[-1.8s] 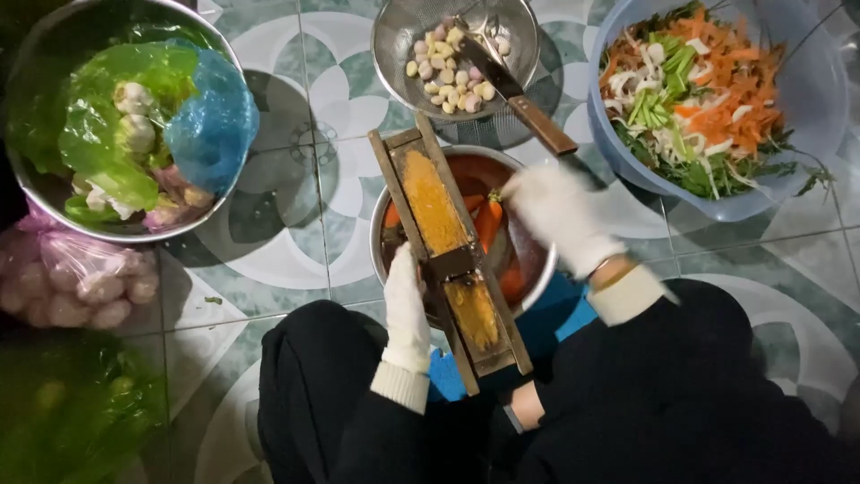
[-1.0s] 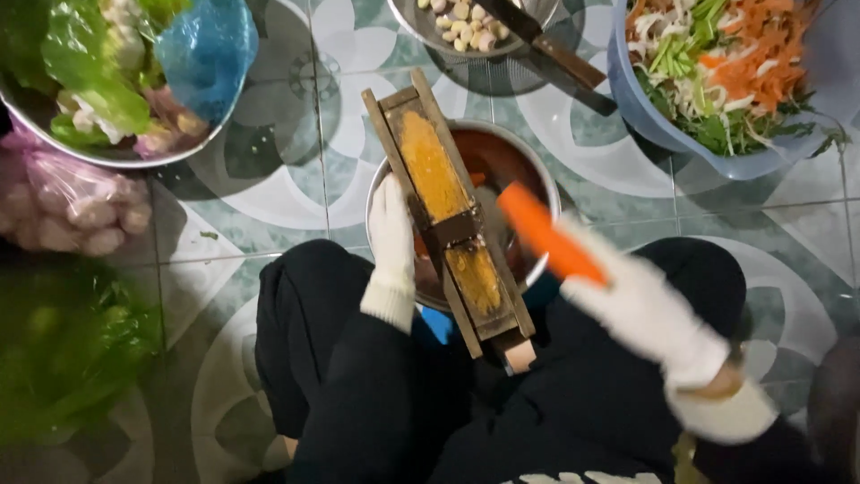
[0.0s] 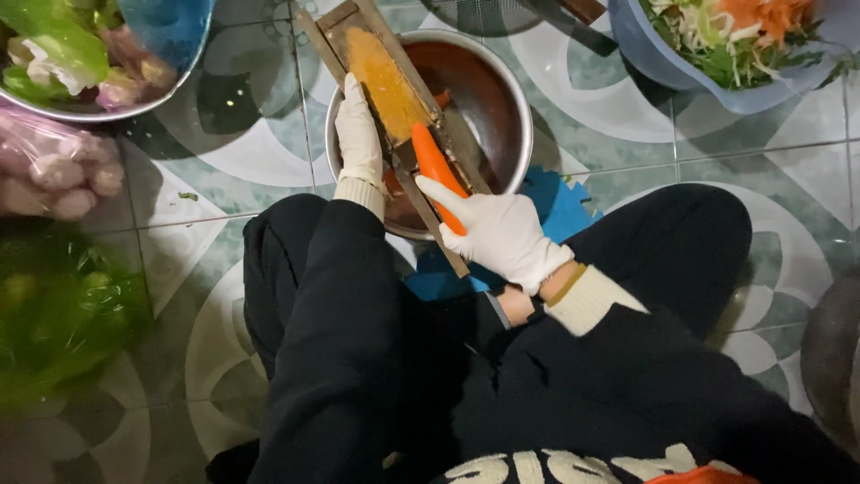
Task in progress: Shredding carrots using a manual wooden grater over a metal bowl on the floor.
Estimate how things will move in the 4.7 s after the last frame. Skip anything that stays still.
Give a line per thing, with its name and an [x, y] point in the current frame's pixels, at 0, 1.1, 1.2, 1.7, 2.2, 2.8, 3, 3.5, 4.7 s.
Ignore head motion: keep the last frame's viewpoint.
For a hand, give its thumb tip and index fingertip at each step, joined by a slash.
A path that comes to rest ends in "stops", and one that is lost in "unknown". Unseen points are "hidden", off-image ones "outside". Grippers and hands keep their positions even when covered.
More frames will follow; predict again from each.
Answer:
wooden grater: [407, 137] [431, 157] [435, 156] [434, 152] [436, 150] [425, 138] [427, 141] [440, 149] [441, 146]
carrot: [438, 179] [443, 157] [472, 224] [478, 237] [475, 236] [452, 170] [416, 120] [480, 209] [462, 181]
left hand: [348, 81]/[373, 83] [387, 85]/[393, 99] [389, 90]/[395, 102] [384, 94]/[399, 99] [385, 91]/[402, 100] [369, 90]/[393, 100] [376, 95]/[407, 114] [379, 90]/[406, 112] [388, 83]/[403, 101]
right hand: [446, 217]/[422, 172] [446, 195]/[442, 142] [475, 262]/[471, 213] [489, 272]/[486, 223] [485, 272]/[480, 224] [458, 195]/[457, 142] [415, 143]/[426, 98] [487, 234]/[486, 183] [462, 197]/[468, 150]

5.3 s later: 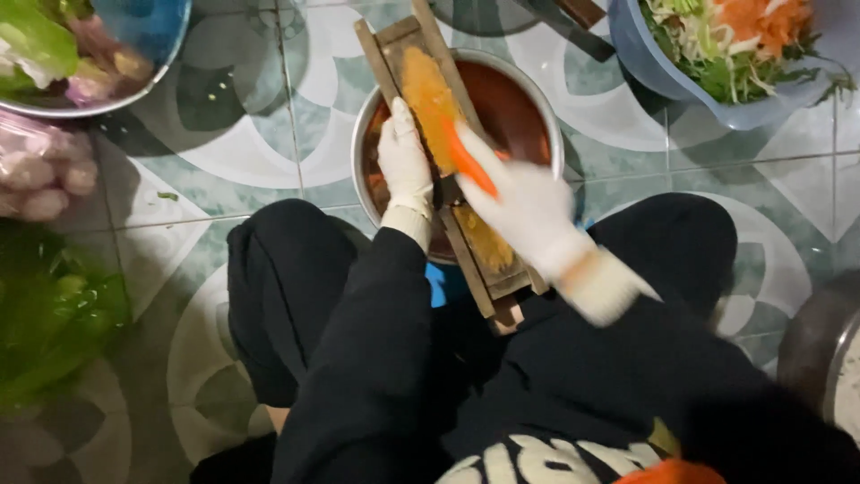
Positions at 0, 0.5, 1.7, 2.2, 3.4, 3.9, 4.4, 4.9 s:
wooden grater: [450, 168] [452, 163] [461, 163] [463, 161] [459, 163] [463, 160] [449, 152] [465, 159]
carrot: [470, 161] [456, 153] [486, 142] [501, 246] [493, 210] [491, 221] [453, 127] [491, 225]
right hand: [470, 178]/[467, 123] [457, 172]/[451, 122] [498, 144]/[483, 130] [506, 274]/[501, 223] [495, 235]/[494, 183] [486, 228]/[486, 193] [440, 127]/[455, 103] [488, 228]/[496, 200]

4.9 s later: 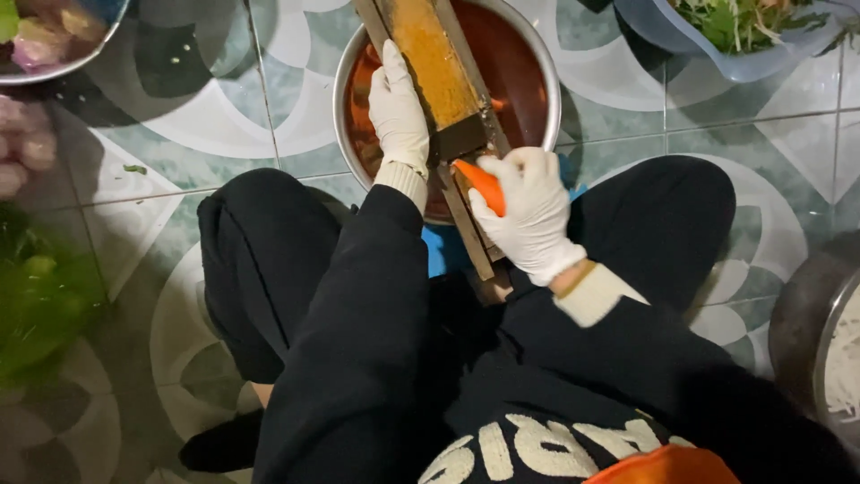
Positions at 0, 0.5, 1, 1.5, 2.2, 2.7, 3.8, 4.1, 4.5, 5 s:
wooden grater: [454, 117] [455, 116] [457, 119] [457, 115] [454, 115] [453, 113] [436, 104] [435, 105] [446, 113] [458, 110]
carrot: [482, 187] [470, 133] [488, 179] [505, 222] [474, 171] [486, 187] [446, 114] [427, 85] [431, 55] [498, 192]
left hand: [388, 52]/[416, 70] [391, 49]/[413, 64] [390, 50]/[416, 72] [390, 48]/[413, 56] [389, 44]/[415, 59] [386, 43]/[414, 57] [362, 39]/[394, 56] [364, 36]/[395, 59] [387, 50]/[411, 63] [394, 43]/[419, 57]
right hand: [479, 191]/[488, 159] [469, 154]/[465, 141] [484, 134]/[472, 123] [494, 273]/[507, 213] [481, 209]/[481, 157] [486, 230]/[488, 175] [449, 150]/[449, 93] [447, 117]/[435, 76] [409, 96]/[428, 22] [499, 226]/[501, 178]

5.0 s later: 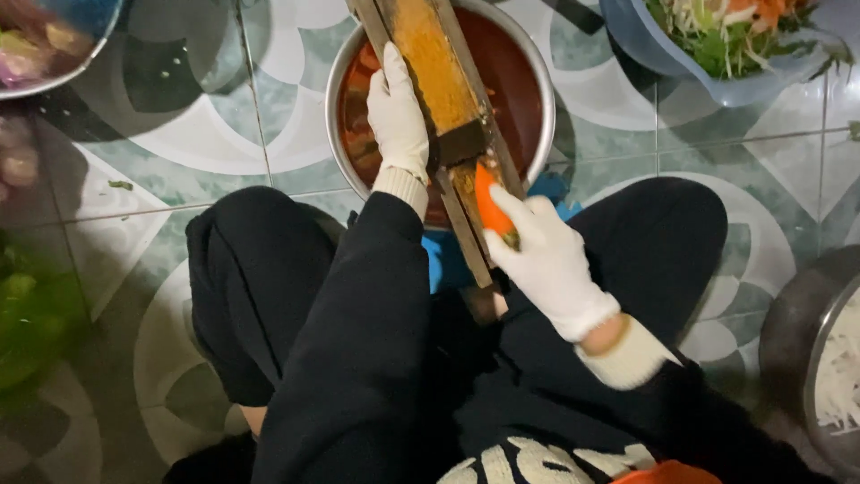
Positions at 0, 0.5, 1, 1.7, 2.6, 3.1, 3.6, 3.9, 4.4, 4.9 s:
carrot: [493, 203] [486, 187] [460, 137] [446, 95] [490, 191] [465, 160] [503, 199] [492, 187] [463, 136] [431, 95]
right hand: [494, 237]/[496, 189] [492, 226]/[489, 172] [463, 171]/[462, 112] [505, 147]/[509, 114] [501, 226]/[503, 178] [468, 185]/[475, 137] [514, 226]/[515, 185] [499, 215]/[505, 169] [463, 161]/[476, 119] [442, 119]/[425, 65]

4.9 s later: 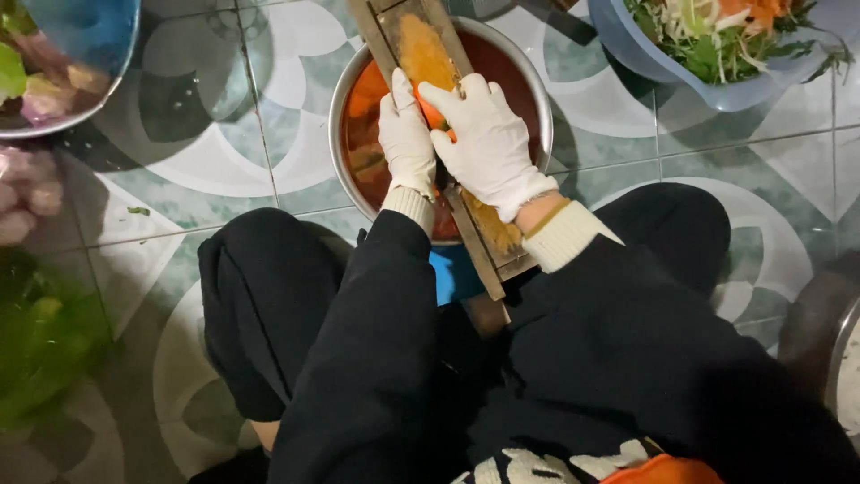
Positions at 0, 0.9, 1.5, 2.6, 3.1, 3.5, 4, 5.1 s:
wooden grater: [454, 141] [461, 137] [460, 143] [461, 140] [470, 138] stops
carrot: [433, 113] [494, 193] [492, 145] [456, 106] [495, 181] [485, 166] [497, 155] [472, 159]
left hand: [396, 78]/[421, 96] [399, 76]/[422, 89] [400, 76]/[425, 98] [406, 74]/[423, 89] [409, 74]/[425, 88] [410, 75]/[427, 84] [408, 74]/[427, 88] [414, 72]/[435, 85]
right hand: [442, 137]/[424, 87] [505, 209]/[501, 170] [496, 159]/[495, 119] [463, 117]/[469, 91] [499, 194]/[508, 173] [490, 177]/[508, 163] [508, 162]/[516, 150] [488, 172]/[503, 161]

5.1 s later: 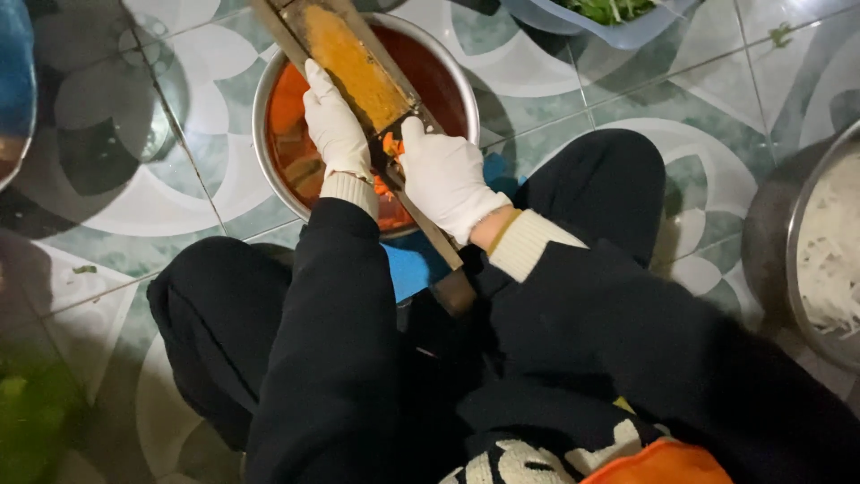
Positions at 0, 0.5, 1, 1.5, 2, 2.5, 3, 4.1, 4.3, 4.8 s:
carrot: [395, 145] [424, 166] [446, 220] stops
knife with wooden handle: hidden outside outside outside [416, 119] [459, 126] [473, 117] [423, 158] [420, 146] [423, 145]
small carrot stem end: hidden [367, 78] [350, 83] [331, 90] [420, 94] [434, 106] hidden hidden hidden hidden
carrot chunk with green stem: hidden hidden [411, 177] [411, 177] [411, 177] [411, 177] [411, 177] [449, 162] [452, 158] [462, 166]
left hand: [308, 70]/[340, 79] [321, 41]/[340, 69] [360, 84]/[358, 62] [325, 99]/[318, 69] [422, 101]/[404, 80] [438, 122]/[430, 104] outside [435, 164]/[429, 142] [441, 159]/[434, 138] [446, 180]/[437, 155]
right hand: [408, 154]/[420, 140] [436, 167]/[439, 156] outside [420, 5]/outside [433, 160]/[430, 75] [441, 108]/[434, 75] [468, 75]/[461, 131] [453, 192]/[438, 128] [449, 175]/[435, 135] [442, 178]/[442, 144]

